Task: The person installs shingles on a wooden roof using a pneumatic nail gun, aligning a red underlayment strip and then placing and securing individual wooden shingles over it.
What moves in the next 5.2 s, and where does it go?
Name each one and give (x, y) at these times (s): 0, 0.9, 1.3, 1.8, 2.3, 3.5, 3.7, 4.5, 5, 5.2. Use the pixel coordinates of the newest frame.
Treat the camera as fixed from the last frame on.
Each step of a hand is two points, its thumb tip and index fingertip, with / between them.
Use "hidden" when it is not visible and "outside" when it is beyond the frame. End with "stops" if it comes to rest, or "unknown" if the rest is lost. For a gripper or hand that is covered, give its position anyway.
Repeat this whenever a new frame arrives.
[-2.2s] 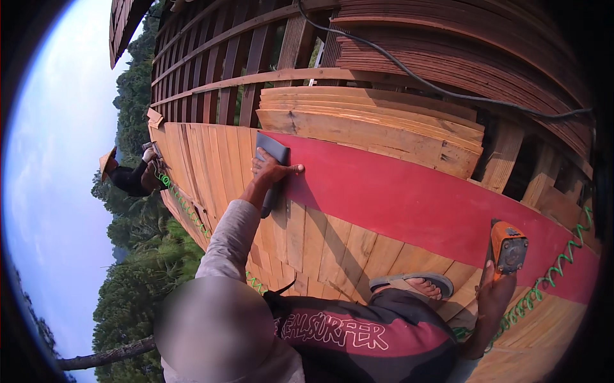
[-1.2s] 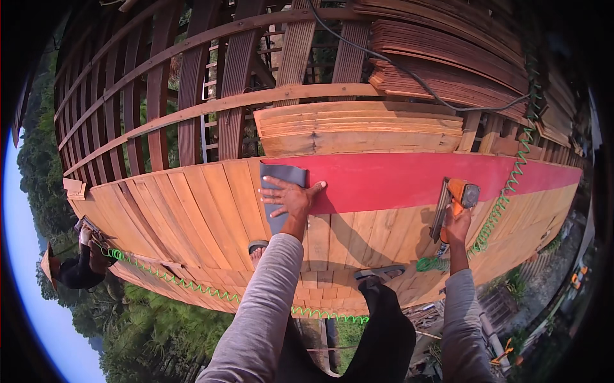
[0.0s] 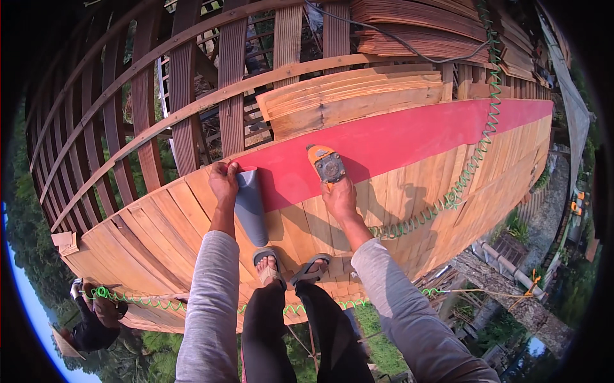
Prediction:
orange pneumatic nail gun: (327, 167) (306, 169) (301, 172) (329, 164) (340, 163) (275, 227) (258, 232) (213, 216) (154, 242) (168, 238)
red underlayment strip with grey-backed roll: (297, 170) (276, 179) (272, 177) (284, 174) (289, 173) (277, 179) (273, 181) (273, 181) (208, 204) (186, 206)
left hand: (234, 161)/(227, 166) (235, 166)/(232, 164) (236, 166)/(231, 164) (236, 167)/(232, 164) (238, 166)/(233, 164) (228, 164)/(223, 161) (205, 238)/(211, 246) (166, 251)/(178, 251) (166, 245)/(138, 246) (153, 238)/(129, 245)
right hand: (323, 181)/(330, 175) (295, 180)/(302, 181) (288, 184)/(294, 180) (314, 173)/(319, 167) (325, 172)/(327, 166) (266, 237)/(269, 228) (253, 247)/(254, 244) (210, 231)/(215, 224) (162, 255)/(153, 232) (168, 253)/(173, 248)

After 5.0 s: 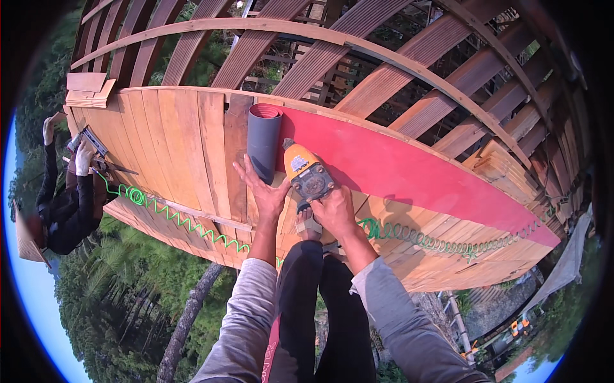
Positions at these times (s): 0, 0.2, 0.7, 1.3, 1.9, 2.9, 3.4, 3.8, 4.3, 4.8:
orange pneumatic nail gun: (307, 174) (342, 184) (391, 214) (328, 185) (267, 158) (259, 144) (272, 148) (326, 160) (334, 166) (309, 208)
red underlayment strip with grey-backed roll: (355, 156) (334, 144) (302, 137) (256, 133) (250, 131) (232, 127) (245, 129) (286, 140) (296, 142) (288, 139)
left hand: (294, 176)/(242, 154) (265, 153)/(214, 142) (245, 134)/(197, 138) (206, 127)/(163, 125) (200, 100)/(167, 105) (199, 100)/(164, 103) (199, 101)/(166, 104) (202, 112)/(170, 103) (209, 103)/(172, 103) (193, 108)/(170, 97)
right hand: (311, 197)/(318, 163) (332, 201)/(337, 197) (380, 227)/(383, 227) (318, 205)/(324, 192) (270, 179)/(280, 141) (270, 167)/(275, 123) (284, 175)/(290, 129) (322, 181)/(347, 148) (331, 188)/(355, 155) (318, 227)/(321, 193)

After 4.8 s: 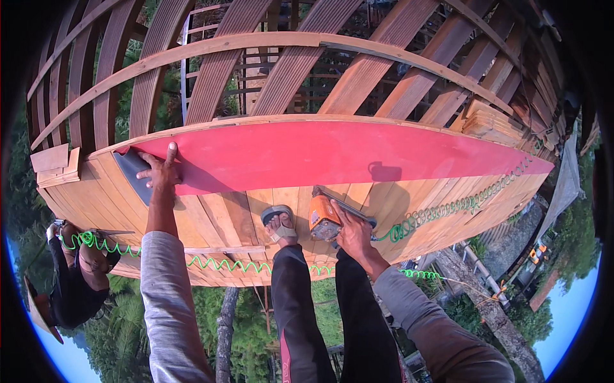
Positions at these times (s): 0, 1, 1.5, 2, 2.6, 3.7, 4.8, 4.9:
orange pneumatic nail gun: (325, 215) (326, 215) (335, 189) (329, 163) (336, 165) hidden (446, 310) (452, 334)
red underlayment strip with grey-backed roll: (288, 155) (287, 152) (296, 156) (285, 155) (287, 156) (468, 124) stops
left hand: (175, 148)/(147, 144) (173, 148)/(139, 147) (185, 139)/(149, 150) (176, 147)/(138, 152) (184, 140)/(146, 151) (199, 306)/(200, 299) (147, 325)/(151, 319) (154, 312)/(156, 299)
right hand: (338, 230)/(334, 197) (335, 233)/(334, 195) (348, 206)/(349, 166) (346, 182)/(340, 143) (353, 177)/(349, 140) (427, 297)/(430, 271) (434, 332)/(461, 294) (443, 347)/(468, 320)

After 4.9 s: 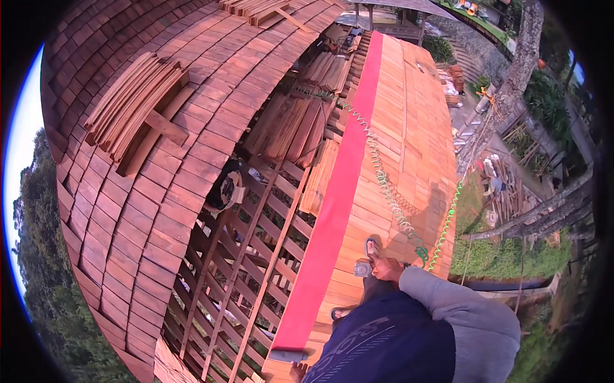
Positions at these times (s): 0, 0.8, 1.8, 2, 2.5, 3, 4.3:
orange pneumatic nail gun: (366, 268) (426, 203) (435, 238) (433, 239) (447, 200) (450, 152) (442, 151)
green coiled air hose: (380, 174) (380, 174) (380, 174) (380, 174) (380, 174) (380, 174) (375, 90)
left hand: (292, 353)/(295, 355) (296, 260)/(296, 263) (289, 249)/(292, 254) (289, 242)/(290, 246) (316, 211)/(314, 216) (324, 196)/(322, 203) (395, 53)/(396, 60)
right hand: (374, 273)/(369, 254) (418, 207)/(427, 201) (426, 233)/(435, 236) (423, 234)/(431, 237) (436, 195)/(441, 198) (453, 149)/(454, 153) (449, 151)/(446, 149)

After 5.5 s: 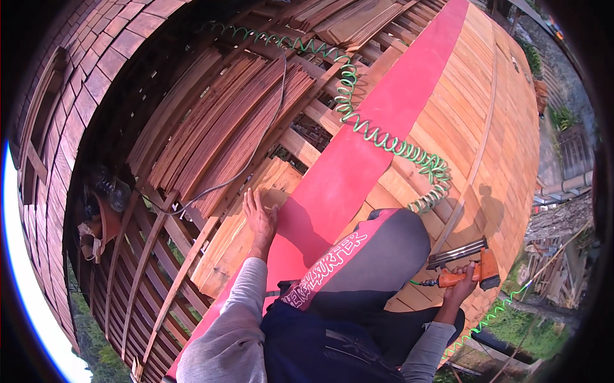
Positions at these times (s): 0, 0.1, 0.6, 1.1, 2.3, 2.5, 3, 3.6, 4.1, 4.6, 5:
orange pneumatic nail gun: (470, 268) (470, 271) (470, 274) (472, 282) (486, 355) (486, 339) (490, 325) (492, 329) (484, 316) (472, 299) (472, 298)
light wooden shingle: (245, 225) (245, 225) (245, 225) (240, 220) (371, 191) (352, 185) (345, 184) (356, 185) (360, 195) (357, 193) (355, 194)
left hand: (277, 206)/(260, 189) (269, 207)/(251, 190) (273, 218)/(257, 199) (257, 205)/(251, 204) (386, 220)/(395, 197) (372, 221)/(380, 195) (356, 214)/(365, 188) (353, 211)/(363, 184) (346, 211)/(358, 185) stops
right hand: (473, 262)/(470, 266) (472, 265)/(470, 269) (472, 267)/(471, 270) (474, 274)/(471, 278) (482, 341)/(486, 344) (479, 334)/(484, 340) (479, 319)/(490, 326) (476, 321)/(483, 325) (472, 308)/(476, 311) (457, 298)/(469, 297) (459, 298)/(470, 299)

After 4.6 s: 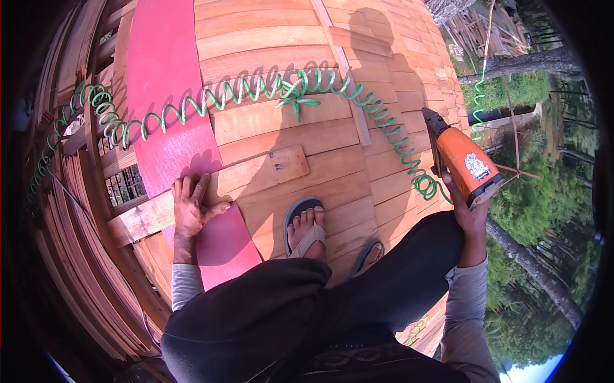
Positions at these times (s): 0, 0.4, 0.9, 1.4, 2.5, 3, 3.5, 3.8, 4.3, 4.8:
orange pneumatic nail gun: (462, 163) (462, 161) (461, 154) (470, 164) (455, 147) (452, 152) (347, 162) (333, 168) (333, 141) (372, 115)
light wooden shingle: (211, 190) (211, 192) (207, 192) (208, 192) (200, 197) (209, 193) (213, 188) (210, 188) (205, 188) (201, 194)
left hand: (227, 206)/(208, 173) (227, 206)/(209, 174) (228, 205)/(211, 172) (225, 203)/(207, 171) (229, 205)/(212, 172) (219, 206)/(202, 175) (223, 202)/(206, 170) (225, 203)/(207, 171) (226, 203)/(206, 170) (177, 220)/(154, 216)
right hand: (443, 178)/(456, 162) (446, 176)/(459, 162) (447, 169)/(454, 162) (453, 175)/(462, 166) (448, 166)/(454, 156) (432, 169)/(444, 153) (354, 187)/(354, 166) (342, 186)/(335, 164) (338, 165)/(339, 149) (368, 138)/(370, 124)

